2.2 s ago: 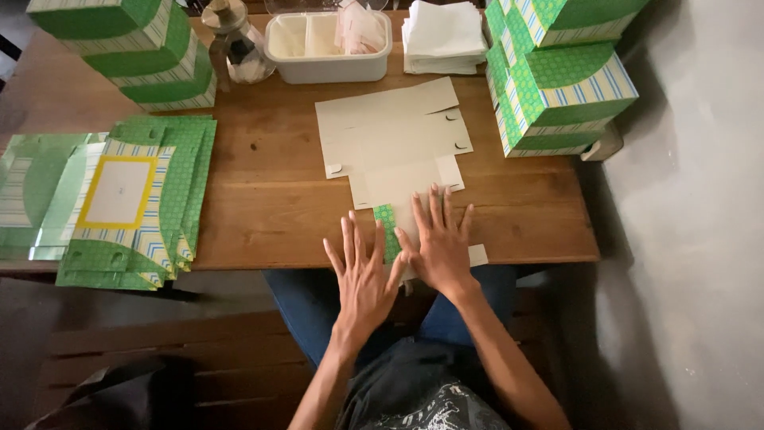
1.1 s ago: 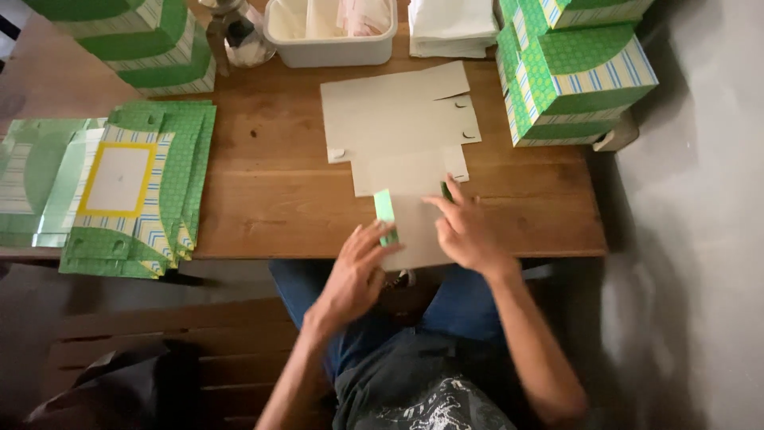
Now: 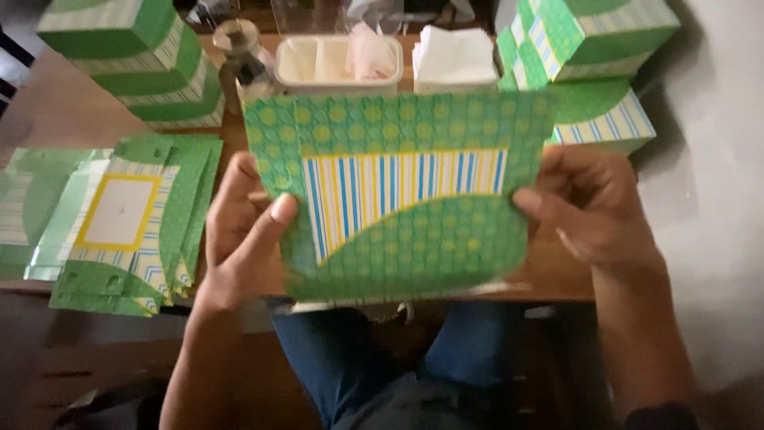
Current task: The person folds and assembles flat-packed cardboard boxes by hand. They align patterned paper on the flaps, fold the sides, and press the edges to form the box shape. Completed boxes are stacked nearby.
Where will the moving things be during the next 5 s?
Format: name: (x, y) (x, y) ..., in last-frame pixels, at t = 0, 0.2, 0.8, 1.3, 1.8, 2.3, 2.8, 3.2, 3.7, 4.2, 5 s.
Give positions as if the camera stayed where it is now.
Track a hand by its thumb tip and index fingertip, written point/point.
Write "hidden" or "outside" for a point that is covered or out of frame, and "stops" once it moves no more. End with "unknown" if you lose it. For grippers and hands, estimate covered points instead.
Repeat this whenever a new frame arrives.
left hand: (292, 204)/(271, 186) (293, 208)/(305, 168) (351, 159)/(335, 146) (429, 183)/(431, 144) (428, 176)/(431, 133) (432, 186)/(429, 138) (430, 177)/(424, 136) (432, 177)/(425, 137) (431, 179)/(426, 136) (429, 180)/(425, 136) (422, 184)/(425, 138)
right hand: (519, 197)/(519, 200) (528, 205)/(524, 197) (448, 159)/(458, 156) (439, 162)/(451, 157) (442, 146)/(436, 135) (429, 165)/(424, 145) (430, 164)/(440, 138) (431, 142)/(445, 119) (428, 141)/(440, 114) (427, 202)/(432, 170) (401, 162)/(426, 140)

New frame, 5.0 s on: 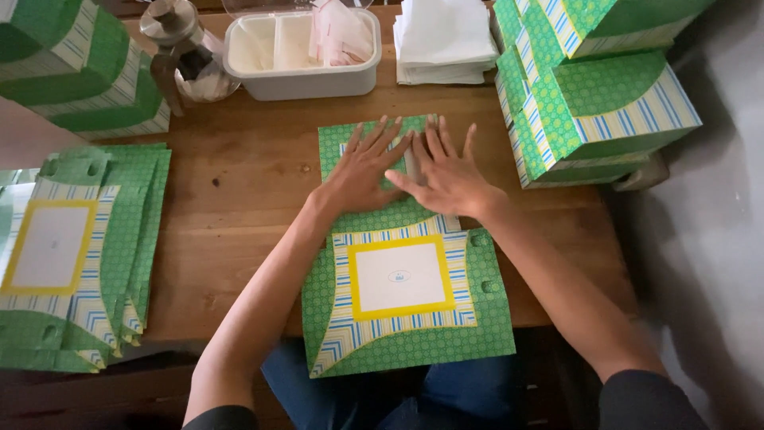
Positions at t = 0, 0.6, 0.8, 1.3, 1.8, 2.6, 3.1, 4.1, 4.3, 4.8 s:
left hand: (412, 191)/(413, 136) (408, 191)/(413, 136) (418, 190)/(411, 135) (418, 190)/(413, 136) (407, 192)/(415, 134) (419, 189)/(410, 136) (377, 152)/(375, 119) (347, 138)/(328, 114) (345, 163)/(329, 157) (370, 150)/(344, 165)
right hand: (384, 173)/(414, 139) (390, 183)/(415, 149) (391, 200)/(421, 170) (390, 203)/(419, 176) (394, 165)/(413, 133) (403, 204)/(421, 183) (402, 164)/(402, 135) (406, 156)/(413, 127) (411, 154)/(416, 126) (412, 166)/(384, 144)

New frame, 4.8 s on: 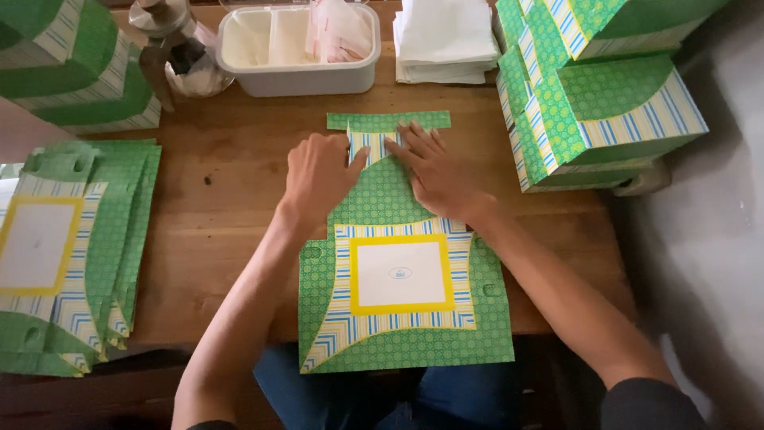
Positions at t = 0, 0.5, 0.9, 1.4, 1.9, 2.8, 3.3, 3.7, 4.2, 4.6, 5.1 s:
left hand: (368, 152)/(341, 166) (400, 199)/(375, 151) (350, 179)/(360, 154) (357, 194)/(358, 141) (350, 177)/(354, 134) (345, 138)/(338, 108) (347, 182)/(342, 123) (353, 182)/(344, 121) (350, 151)/(335, 104) (347, 151)/(345, 113) (351, 188)/(343, 126)
right hand: (410, 168)/(382, 145) (391, 174)/(377, 144) (377, 187)/(374, 150) (374, 191)/(358, 165) stops

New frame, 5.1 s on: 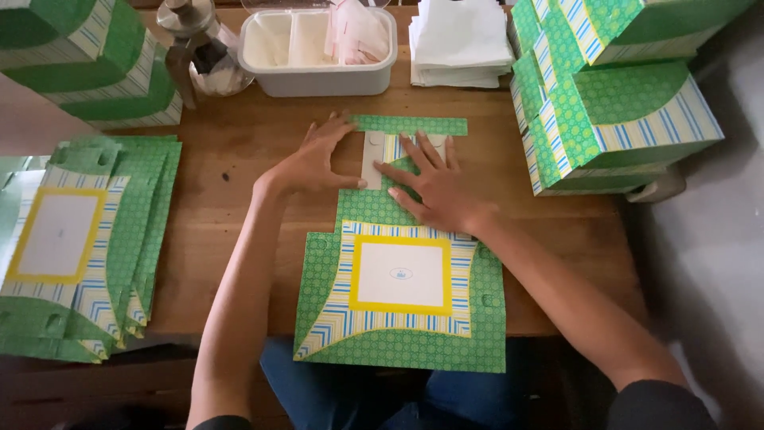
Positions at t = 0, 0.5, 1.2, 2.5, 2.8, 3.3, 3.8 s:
left hand: (365, 187)/(358, 125) (372, 173)/(360, 125) (366, 163)/(358, 119) (366, 185)/(358, 120) (367, 170)/(358, 116) (368, 141)/(347, 128) (350, 158)/(343, 170)
right hand: (389, 190)/(377, 169) (388, 190)/(375, 167) (389, 191)/(377, 167) (388, 189)/(377, 169) (387, 190)/(378, 168) (418, 176)/(408, 132) (447, 170)/(464, 132)

